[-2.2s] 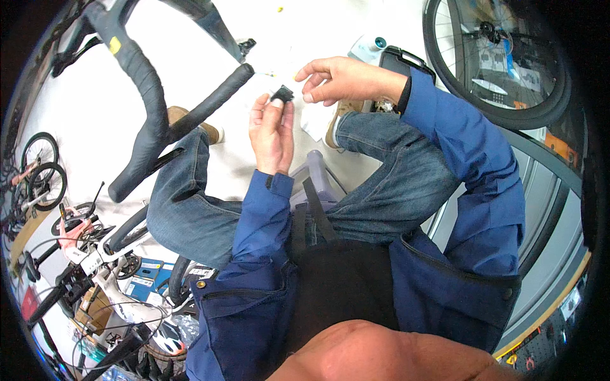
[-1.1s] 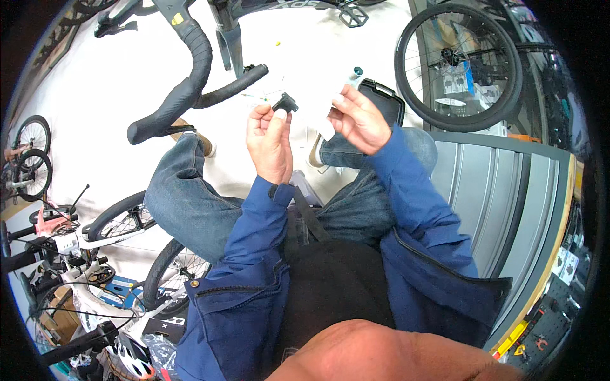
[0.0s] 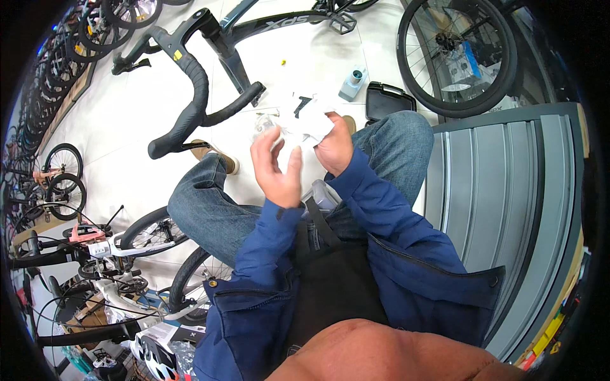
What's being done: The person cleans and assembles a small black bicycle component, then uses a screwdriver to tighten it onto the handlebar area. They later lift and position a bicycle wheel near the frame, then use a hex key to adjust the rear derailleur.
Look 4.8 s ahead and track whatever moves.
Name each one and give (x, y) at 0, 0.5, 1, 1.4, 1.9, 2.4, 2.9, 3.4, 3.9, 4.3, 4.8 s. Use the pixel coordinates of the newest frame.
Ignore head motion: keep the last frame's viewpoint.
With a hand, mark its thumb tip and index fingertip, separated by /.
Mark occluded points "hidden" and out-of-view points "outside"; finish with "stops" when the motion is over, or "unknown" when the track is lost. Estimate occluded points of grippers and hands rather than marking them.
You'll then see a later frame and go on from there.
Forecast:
black disc brake pads: (302, 105) (288, 122) (290, 129) (293, 134) (295, 138) (291, 155) (289, 153) (278, 158) (276, 161) (279, 158) (277, 153)
large white tissue: (307, 126) (281, 130) (284, 137) (292, 143) (292, 153) (299, 166) (305, 164) (295, 167) (296, 169) (296, 169) (323, 146)
left hand: (298, 148)/(281, 128) (277, 136)/(276, 136) (282, 143)/(281, 132) (297, 153)/(288, 136) (277, 157)/(270, 145) (296, 166)/(289, 140) (294, 168)/(280, 138) (286, 167)/(272, 142) (286, 170)/(271, 145) (282, 166)/(272, 143) (264, 163)/(270, 142)
right hand: (303, 120)/(297, 108) (291, 132)/(287, 117) (291, 139)/(289, 123) (300, 139)/(298, 128) (306, 140)/(302, 128) (312, 148)/(299, 136) (314, 154)/(301, 137) (306, 163)/(298, 143) (309, 163)/(303, 154) (312, 159)/(307, 155) (339, 127)/(327, 121)

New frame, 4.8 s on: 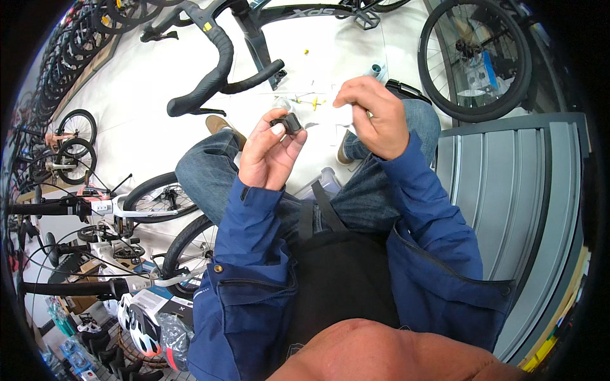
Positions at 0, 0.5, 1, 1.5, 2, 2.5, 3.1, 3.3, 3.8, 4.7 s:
black disc brake pads: (288, 123) (302, 126) (311, 123) (310, 126) (305, 130) (304, 120) (313, 121) (313, 114) (317, 95) (311, 94)
large white tissue: (334, 119) (327, 127) (327, 121) (328, 116) (326, 136) (333, 112) (333, 117) (335, 112) (327, 114) (331, 105)
left hand: (274, 130)/(282, 112) (291, 126)/(302, 109) (302, 126)/(307, 111) (313, 139)/(295, 109) (304, 139)/(295, 112) (306, 129)/(296, 101) (313, 129)/(312, 96) (316, 124)/(304, 92) (320, 109)/(292, 90) (311, 101)/(300, 91)
right hand: (352, 105)/(341, 96) (311, 137)/(298, 111) (321, 133)/(303, 110) (326, 133)/(316, 103) (325, 141)/(308, 128) (323, 121)/(323, 104) (324, 123)/(323, 113) (327, 116)/(324, 107) (323, 100)/(318, 94) (313, 91)/(322, 98)

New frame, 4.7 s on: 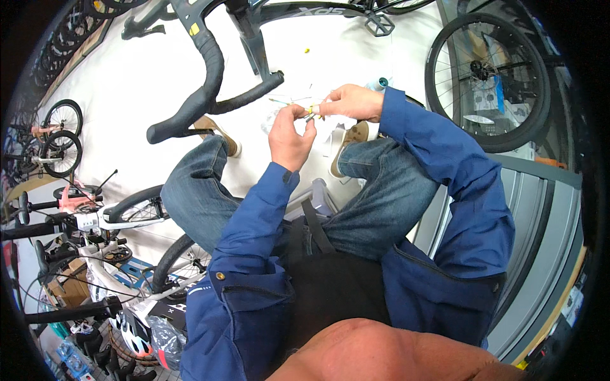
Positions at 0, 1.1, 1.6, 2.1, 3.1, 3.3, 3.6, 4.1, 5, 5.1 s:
black disc brake pads: (311, 113) (284, 76) (284, 78) (280, 67) (278, 70) stops
large white tissue: (332, 127) (296, 93) (296, 96) (289, 78) (283, 82) stops
left hand: (311, 121)/(300, 109) (282, 88)/(274, 85) (282, 89)/(275, 87) (250, 88)/(249, 87) (266, 88)/(263, 75) (271, 88)/(266, 73) (272, 87)/(268, 73) stops
right hand: (314, 110)/(323, 116) (290, 87)/(286, 78) (288, 89)/(287, 80) (283, 74)/(285, 65) (281, 76)/(279, 68) (282, 77)/(280, 69) (282, 77)/(280, 68) (281, 79)/(280, 69) stops

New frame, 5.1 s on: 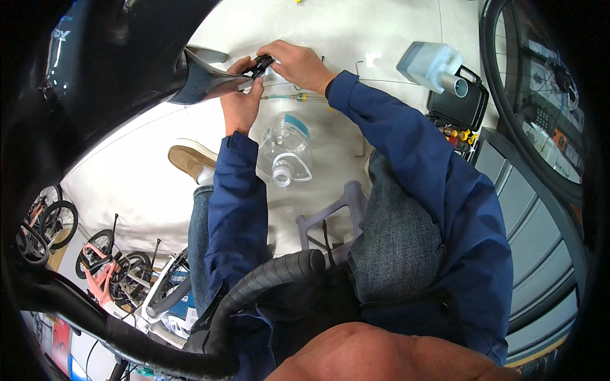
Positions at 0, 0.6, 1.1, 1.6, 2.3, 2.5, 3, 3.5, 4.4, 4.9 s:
large white tissue: (272, 71) (276, 74) (298, 98) (316, 120) (407, 203) (472, 285) (447, 182) (342, 146) stops
small white tissue scrap: hidden hidden hidden hidden hidden (371, 268) hidden hidden hidden (346, 158)
small brake pad retaining pin: (322, 59) (322, 59) (322, 59) (322, 59) (322, 59) (322, 59) (322, 59) (322, 59) (357, 76) (376, 87)
left hand: (261, 80)/(249, 60) (260, 82)/(246, 64) (256, 81)/(245, 65) (241, 106)/(227, 92) (371, 210)/(360, 172) (372, 280)/(378, 250) (335, 323)/(334, 301) (340, 304)/(345, 295) (338, 246)/(332, 232) (346, 164)/(344, 157)
right hand: (272, 66)/(262, 52) (287, 75)/(267, 48) (290, 77)/(258, 56) (307, 114)/(302, 96) (431, 216)/(416, 186) (463, 272)/(473, 239) (460, 144)/(463, 139) (353, 97)/(360, 91) (320, 55)/(317, 55) (372, 90)/(373, 88)

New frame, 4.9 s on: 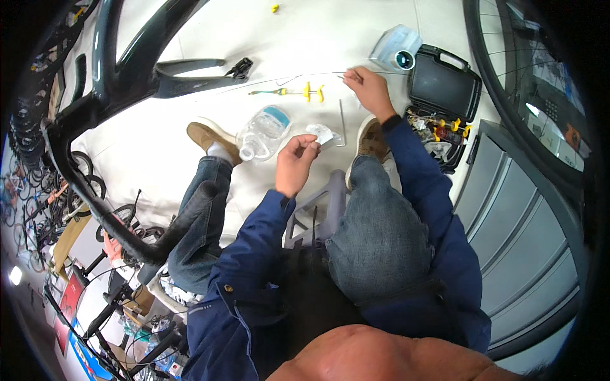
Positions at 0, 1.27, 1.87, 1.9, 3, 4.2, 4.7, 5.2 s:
small white tissue scrap: (315, 142) (331, 101) (334, 116) (334, 114) hidden (360, 104) stops
small brake pad retaining pin: (342, 77) (345, 96) hidden hidden (327, 100) (289, 95) (256, 75) (252, 73)
small dark hex key: (289, 80) (289, 80) (289, 80) (289, 80) (289, 80) (290, 80) (274, 88) (272, 86)
left hand: (313, 147)/(314, 142) (328, 102)/(327, 92) (333, 112)/(339, 113) (333, 112)/(338, 113) (318, 103)/(320, 98) (276, 86)/(280, 87) (262, 111)/(255, 103) (223, 126)/(226, 120)
right hand: (345, 82)/(348, 80) (351, 102)/(350, 97) (345, 118)/(349, 104) (344, 117)/(349, 103) (338, 100)/(328, 104) (298, 100)/(295, 96) (274, 90)/(274, 89) (267, 86)/(270, 85)

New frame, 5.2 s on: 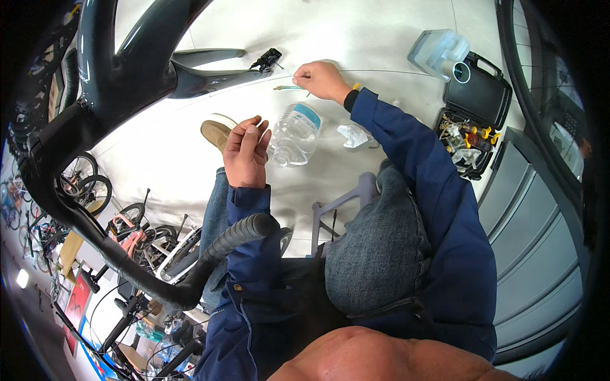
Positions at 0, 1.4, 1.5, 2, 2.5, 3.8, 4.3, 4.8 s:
small dark hex key: (296, 80) (291, 78) (291, 78) (296, 77) (294, 71) (287, 70) (277, 75) (276, 76)
left hand: (251, 128)/(253, 120) (285, 90)/(284, 84) (285, 84)/(285, 79) (289, 72)/(292, 70) (289, 69)/(292, 67) (266, 138)/(262, 134) (273, 230)/(300, 200) (249, 47)/(251, 42)
right hand: (295, 80)/(297, 80) (290, 80)/(292, 80) (290, 80)/(292, 80) (293, 79)/(296, 78) (294, 74)/(295, 73) (292, 74)/(288, 78) (283, 75)/(278, 79) (282, 80)/(282, 80)

